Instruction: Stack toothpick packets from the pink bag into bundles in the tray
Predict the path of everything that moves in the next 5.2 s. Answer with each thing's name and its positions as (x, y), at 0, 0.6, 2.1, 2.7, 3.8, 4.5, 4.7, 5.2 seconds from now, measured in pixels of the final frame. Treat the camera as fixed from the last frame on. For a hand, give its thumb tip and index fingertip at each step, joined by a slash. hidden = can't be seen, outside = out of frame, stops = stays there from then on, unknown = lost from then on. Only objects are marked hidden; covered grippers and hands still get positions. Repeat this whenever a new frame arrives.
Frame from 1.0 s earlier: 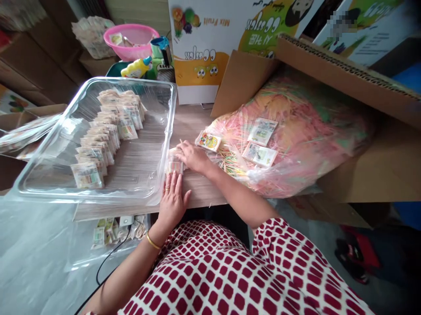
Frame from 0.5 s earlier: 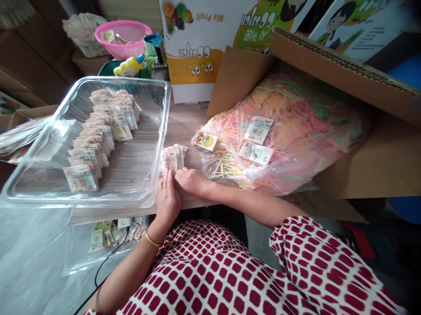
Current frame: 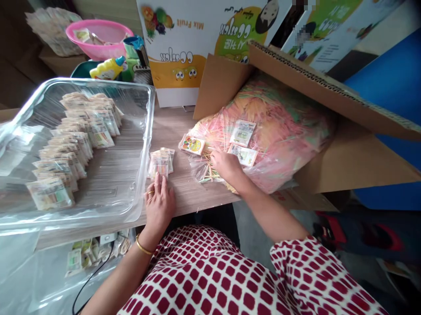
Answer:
small clear printed packet: (242, 133) (242, 133) (242, 133) (242, 133) (242, 133) (242, 133) (242, 133) (252, 125)
small bunch of colored sticks: hidden hidden hidden (218, 160) (230, 141) hidden hidden hidden
left hand: (171, 190)/(166, 175) (179, 187)/(170, 172) (205, 199)/(204, 180) (209, 174)/(204, 173) (203, 180)/(206, 172) (204, 188)/(206, 176) (205, 187)/(208, 176) (199, 182)/(201, 173)
right hand: (212, 157)/(212, 158) (217, 150)/(216, 151) (213, 160)/(210, 156) (217, 153)/(216, 152) (225, 138)/(220, 138) (220, 144)/(224, 138) (248, 127)/(252, 124) (269, 121)/(264, 118)

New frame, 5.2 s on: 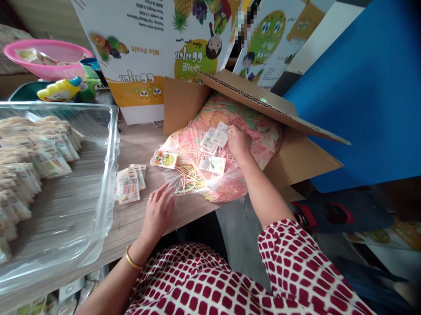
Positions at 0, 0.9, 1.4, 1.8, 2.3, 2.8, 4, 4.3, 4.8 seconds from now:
small clear printed packet: (219, 136) (167, 187) (165, 188) (165, 187) (169, 189) (167, 191) (122, 188) stops
left hand: (173, 198)/(176, 188) (165, 192)/(167, 192) (163, 191)/(166, 190) (162, 190)/(167, 187) (166, 191)/(173, 190) (164, 191)/(171, 189) (158, 210)/(142, 194) (157, 208)/(142, 193) (182, 211)/(179, 192)
right hand: (231, 132)/(227, 129) (169, 185)/(171, 176) (170, 186)/(171, 179) (170, 191)/(169, 188) (181, 157)/(177, 177) (168, 176)/(155, 177) (147, 168)/(148, 171) (192, 152)/(191, 156) (186, 170)/(188, 168)

